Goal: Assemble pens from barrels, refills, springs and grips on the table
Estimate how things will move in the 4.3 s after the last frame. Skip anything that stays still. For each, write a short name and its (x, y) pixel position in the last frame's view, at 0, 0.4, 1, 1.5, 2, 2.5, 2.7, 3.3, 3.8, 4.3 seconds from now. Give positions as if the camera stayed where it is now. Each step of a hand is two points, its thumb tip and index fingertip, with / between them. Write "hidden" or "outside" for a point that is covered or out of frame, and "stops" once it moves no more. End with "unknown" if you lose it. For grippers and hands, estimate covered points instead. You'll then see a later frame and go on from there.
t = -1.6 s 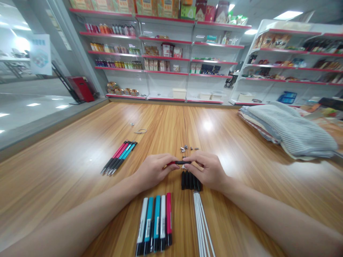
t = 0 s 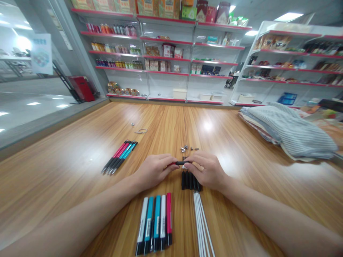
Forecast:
right hand: (188, 166)/(186, 163) (187, 167)/(185, 163) (187, 167)/(186, 165) (186, 168)/(185, 164) (187, 169)/(187, 163) (187, 166)/(190, 169) (186, 168)/(188, 168) (186, 168)/(192, 172) (201, 151)/(197, 152) (199, 150)/(197, 141)

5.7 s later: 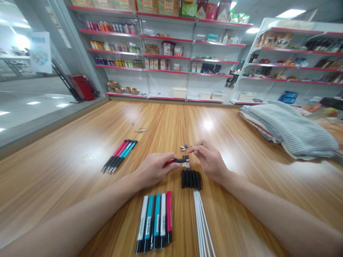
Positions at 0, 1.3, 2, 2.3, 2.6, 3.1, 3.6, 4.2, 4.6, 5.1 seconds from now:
silver pen tip: (189, 151) (187, 163) (186, 160) (186, 159) (187, 158) (188, 158) (187, 158) (187, 159) (188, 160) (188, 162)
right hand: (197, 151)/(189, 152) (186, 168)/(189, 165) (191, 163)/(186, 160) (189, 162)/(186, 160) (190, 162)/(187, 161) (190, 161)/(190, 164) (189, 161)/(189, 162) (190, 161)/(191, 165) (190, 161)/(191, 166) (190, 162)/(193, 168)

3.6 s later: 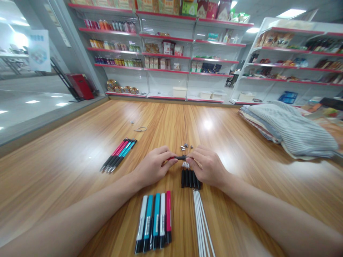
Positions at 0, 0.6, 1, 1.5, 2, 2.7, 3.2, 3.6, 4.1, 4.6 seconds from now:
pink pen barrel with refill: (174, 158) (174, 159) (175, 160) (175, 161) (175, 161) (177, 158) (178, 152) (176, 153) (176, 156) (176, 159)
black pen grip: (181, 158) (182, 159) (182, 160) (182, 162) (182, 161) (191, 159) (194, 152) (194, 155) (191, 158) (191, 159)
left hand: (176, 161)/(178, 160) (176, 162)/(178, 160) (176, 162)/(177, 161) (174, 160)/(174, 164) (176, 162)/(174, 164) (170, 156)/(168, 166) (168, 153)/(168, 156) (159, 144)/(162, 159) (167, 149)/(158, 160) (167, 153)/(160, 167)
right hand: (189, 161)/(188, 162) (189, 161)/(190, 165) (190, 161)/(191, 166) (190, 162)/(193, 168) (189, 162)/(194, 168) (200, 159)/(207, 168) (203, 150)/(213, 164) (202, 153)/(212, 166) (200, 159)/(208, 169) (200, 159)/(208, 169)

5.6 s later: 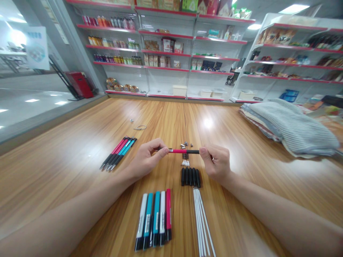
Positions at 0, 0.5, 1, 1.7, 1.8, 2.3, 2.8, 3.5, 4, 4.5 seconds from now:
pink pen barrel with refill: (178, 151) (178, 149) (176, 157) (176, 155) (176, 154) (176, 151) (175, 147) (162, 154) (167, 154) (169, 153)
black pen grip: (193, 151) (193, 149) (190, 156) (189, 156) (190, 155) (190, 153) (191, 150) (164, 169) (174, 166) (178, 164)
silver pen tip: hidden hidden hidden hidden hidden hidden hidden (166, 179) (179, 175) (185, 172)
left hand: (168, 150)/(165, 156) (168, 150)/(169, 152) (169, 152)/(163, 166) (170, 154)/(164, 161) (169, 153)/(165, 160) (170, 152)/(168, 155) (167, 147)/(165, 144) (161, 141)/(158, 135) (162, 141)/(158, 136) (162, 143)/(158, 140)
right hand: (202, 151)/(212, 163) (202, 147)/(209, 161) (199, 155)/(205, 165) (198, 155)/(207, 167) (198, 155)/(207, 166) (200, 152)/(211, 166) (200, 151)/(210, 164) (191, 158)/(198, 170) (192, 160)/(193, 165) (187, 171)/(178, 162)

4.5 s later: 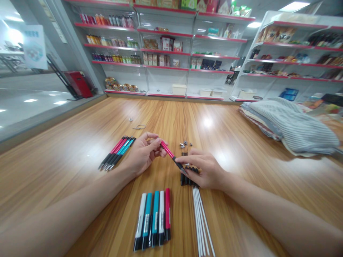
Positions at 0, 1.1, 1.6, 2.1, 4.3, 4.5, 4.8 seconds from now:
pink pen barrel with refill: (169, 152) (169, 152) (148, 131) (102, 144) hidden hidden hidden
black pen grip: (178, 163) (178, 163) (152, 144) (93, 155) (100, 162) stops
silver pen tip: (184, 172) (184, 171) (154, 153) (86, 162) (97, 166) stops
left hand: (162, 142)/(157, 139) (163, 142)/(160, 136) (146, 121)/(148, 117) (120, 136)/(115, 133) (133, 144)/(128, 133) unknown
right hand: (186, 171)/(178, 161) (185, 171)/(177, 166) (189, 166)/(182, 156) (190, 163)/(181, 159) (189, 164)/(182, 164) (189, 164)/(183, 163) (193, 154)/(187, 154)

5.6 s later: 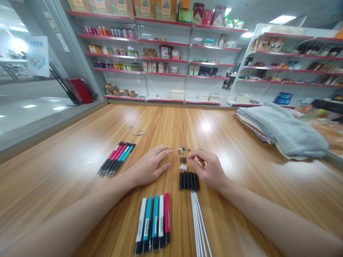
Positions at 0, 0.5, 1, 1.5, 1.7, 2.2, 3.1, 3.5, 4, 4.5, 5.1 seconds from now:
pink pen barrel: (167, 218) (167, 218) (170, 194) (169, 167) (164, 155) (163, 157) (164, 159) stops
left hand: (169, 165)/(174, 152) (167, 163)/(174, 153) (167, 160)/(170, 159) (171, 161)/(176, 151) (164, 152)/(167, 142) (164, 154)/(167, 144) (166, 157)/(172, 152) stops
right hand: (194, 162)/(190, 160) outside/(155, 195) (171, 224)/(169, 173) (175, 191)/(178, 157) (178, 184)/(179, 155) (185, 189)/(175, 160) (193, 156)/(191, 152) (200, 202)/(195, 203) (202, 223)/(195, 220) (203, 226)/(196, 218) (201, 230)/(195, 218)

